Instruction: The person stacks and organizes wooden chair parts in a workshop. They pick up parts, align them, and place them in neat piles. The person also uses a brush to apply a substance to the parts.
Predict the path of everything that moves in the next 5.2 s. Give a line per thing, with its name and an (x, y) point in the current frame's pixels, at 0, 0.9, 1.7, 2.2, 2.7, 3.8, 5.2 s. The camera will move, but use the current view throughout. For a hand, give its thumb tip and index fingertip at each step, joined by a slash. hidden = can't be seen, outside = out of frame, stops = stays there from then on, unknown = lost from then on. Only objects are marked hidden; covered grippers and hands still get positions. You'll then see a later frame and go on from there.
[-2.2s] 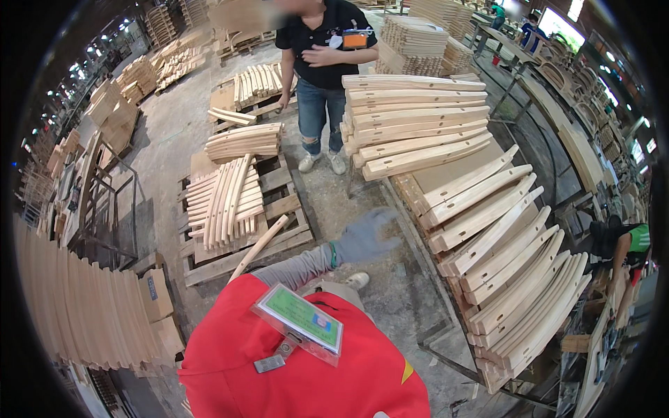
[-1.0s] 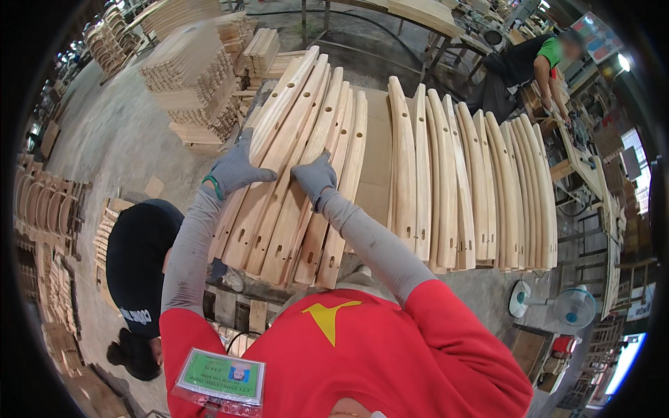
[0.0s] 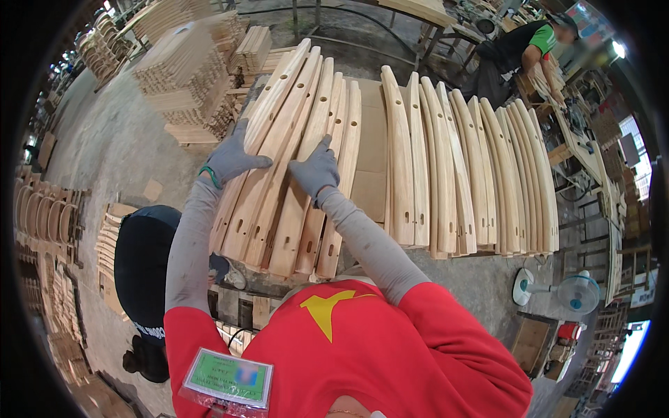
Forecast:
curved wooden chair slat: hidden (249, 131) (265, 152) (260, 162) (323, 166) (284, 166) (284, 166)
curved wooden chair slat: (306, 162) (303, 172) (301, 182) (339, 176) (349, 177) stops
right hand: (294, 165)/(335, 138) (309, 159)/(326, 146) (308, 147)/(315, 136) (345, 174)/(359, 167) (333, 184)/(350, 170) (341, 188)/(352, 174) (314, 190)/(337, 162)

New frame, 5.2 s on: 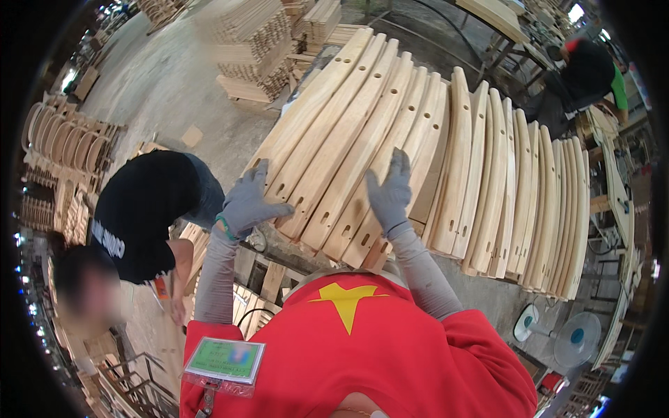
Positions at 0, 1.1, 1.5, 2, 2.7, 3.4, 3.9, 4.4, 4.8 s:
bundle of curved wooden slats: (322, 131) (322, 131) (322, 131) (321, 111) (341, 123) (367, 129) (390, 133) (387, 144) (381, 136)
left hand: (287, 209)/(260, 161) (293, 169)/(276, 135) (289, 143)/(278, 130) (297, 140)/(294, 121) (323, 155)/(316, 130) (345, 174)/(324, 136) (364, 183)/(342, 142) (361, 175)/(358, 151) (365, 168)/(376, 167)
right hand: (368, 173)/(399, 150) (413, 181)/(440, 169) (356, 150)/(385, 135) (351, 141)/(367, 135) (381, 144)/(382, 134) (407, 160)/(400, 145) (426, 173)/(414, 161) (429, 186)/(420, 179) (428, 183)/(419, 176)

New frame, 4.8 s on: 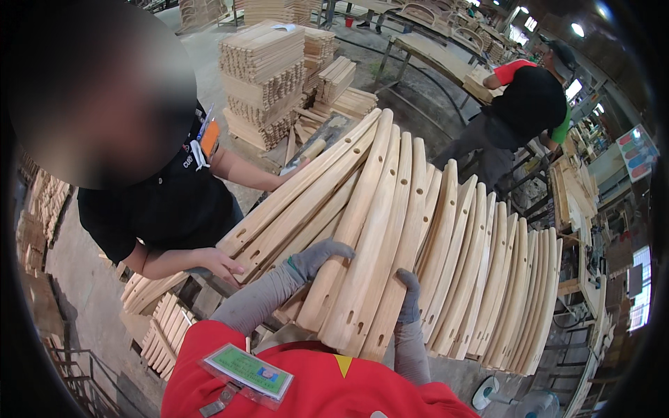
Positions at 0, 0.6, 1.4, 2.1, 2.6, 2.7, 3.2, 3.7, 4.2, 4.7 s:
bundle of curved wooden slats: (374, 235) (408, 229) (420, 243) (406, 241) (392, 230) (387, 225) (393, 214) (395, 226) (396, 232) (382, 232)
left hand: (352, 257)/(361, 255) (375, 269)/(384, 250) (385, 279)/(396, 267) (368, 268)/(375, 271) (352, 268)/(357, 268) (348, 261)/(352, 261) (353, 235)/(359, 236) (356, 227)/(353, 222) (345, 254)/(331, 243) (374, 225)/(341, 202)
right hand: (405, 274)/(398, 267) (429, 291)/(426, 272) (437, 305)/(433, 283) (426, 288)/(423, 270) (417, 270)/(411, 250) (413, 259)/(406, 237) (418, 225)/(407, 209) (424, 217)/(412, 219) (409, 226)/(422, 212) (427, 257)/(432, 238)

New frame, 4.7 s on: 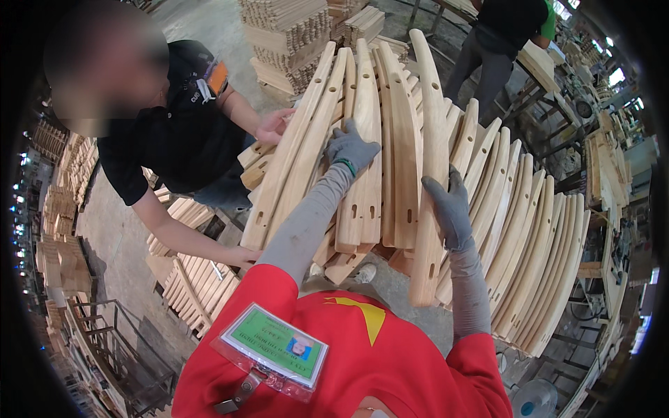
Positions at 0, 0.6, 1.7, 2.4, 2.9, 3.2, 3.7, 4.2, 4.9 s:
curved wooden chair slat: (435, 167) (447, 176) (456, 190) (396, 159) (405, 149) (405, 149) hidden hidden hidden
pair of curved wooden slats: (301, 152) (308, 166) (325, 158) (287, 146) (278, 151) (283, 143) (325, 125) (311, 128) (311, 128)
curved wooden chair slat: hidden hidden hidden (324, 163) (320, 162) (344, 156) (349, 143) (340, 138) (335, 141)
left hand: (378, 149)/(346, 126) (311, 159)/(302, 146) (340, 149)/(308, 112) (296, 152)/(273, 115) (299, 145)/(279, 115) (302, 146)/(284, 107) (349, 121)/(336, 88) (256, 163)/(263, 146) (235, 175)/(265, 175)
right hand: (425, 177)/(436, 163) (437, 201)/(444, 180) (451, 212)/(456, 198) (385, 167)/(407, 157) (302, 166)/(344, 148) (323, 154)/(369, 146) (347, 131)/(371, 136) (325, 159)/(355, 149) (357, 179)/(379, 164)

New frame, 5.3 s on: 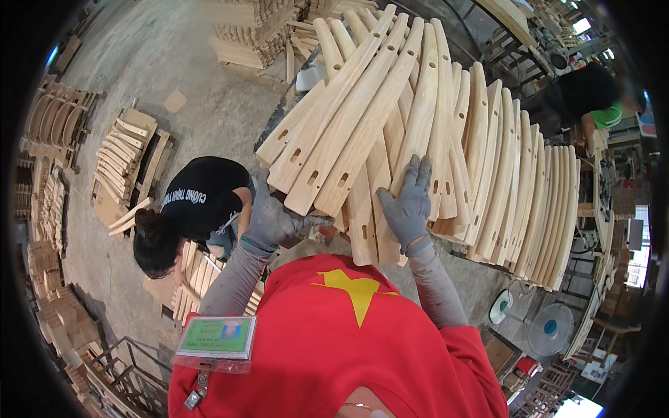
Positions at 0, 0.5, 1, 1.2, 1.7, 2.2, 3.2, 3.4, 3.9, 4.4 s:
curved wooden chair slat: (416, 136) (416, 148) (247, 165) (250, 207) (282, 185) (333, 204) (342, 245) stops
curved wooden chair slat: hidden hidden hidden hidden (206, 246) (206, 246) (206, 246) (240, 168) (240, 119) (333, 48)
left hand: (278, 184)/(307, 164) (284, 194)/(265, 168) (282, 228)/(250, 196) (271, 246)/(248, 220) (295, 220)/(278, 198) (347, 237)/(313, 204) (305, 156)/(277, 127) (250, 168)/(219, 143) (245, 246)/(225, 232) (297, 124)/(279, 104)
right hand: (382, 190)/(418, 158) (400, 212)/(423, 181) (338, 287)/(347, 243) (369, 274)/(378, 238) (400, 257)/(409, 228) (379, 247)/(382, 216) (376, 187)/(389, 158) (396, 189)/(410, 163) (397, 184)/(411, 158) (414, 162)/(447, 140)

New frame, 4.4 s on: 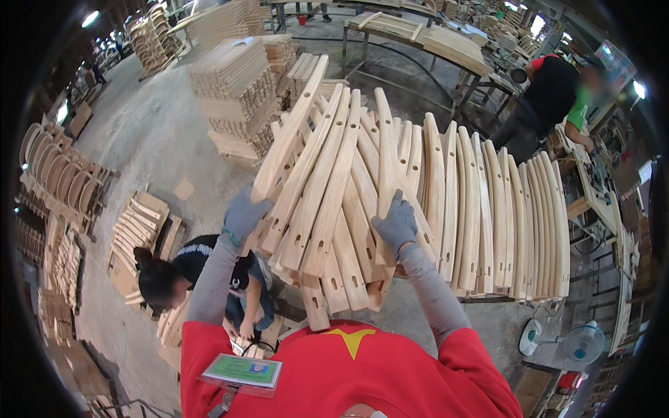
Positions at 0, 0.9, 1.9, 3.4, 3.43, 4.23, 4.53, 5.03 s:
curved wooden chair slat: (284, 141) (301, 130) (337, 163) hidden hidden hidden hidden hidden
curved wooden chair slat: (388, 172) (340, 192) (369, 185) hidden hidden hidden hidden hidden
small bundle of curved wooden slats: hidden (467, 219) (467, 219) (489, 188) (492, 180) (524, 165) (536, 219) (533, 229)
left hand: (268, 204)/(256, 190) (271, 190)/(269, 176) (340, 238)/(326, 234) (477, 201)/(472, 197) (479, 200)/(473, 193) (504, 196)/(500, 190) (538, 214)/(535, 216) (540, 214)/(537, 221)
right hand: (372, 219)/(400, 193) (333, 240)/(344, 222) (465, 312)/(473, 296) (494, 215)/(495, 203) (496, 215)/(499, 200) (529, 211)/(536, 186) (541, 222)/(534, 212) (541, 222)/(533, 221)

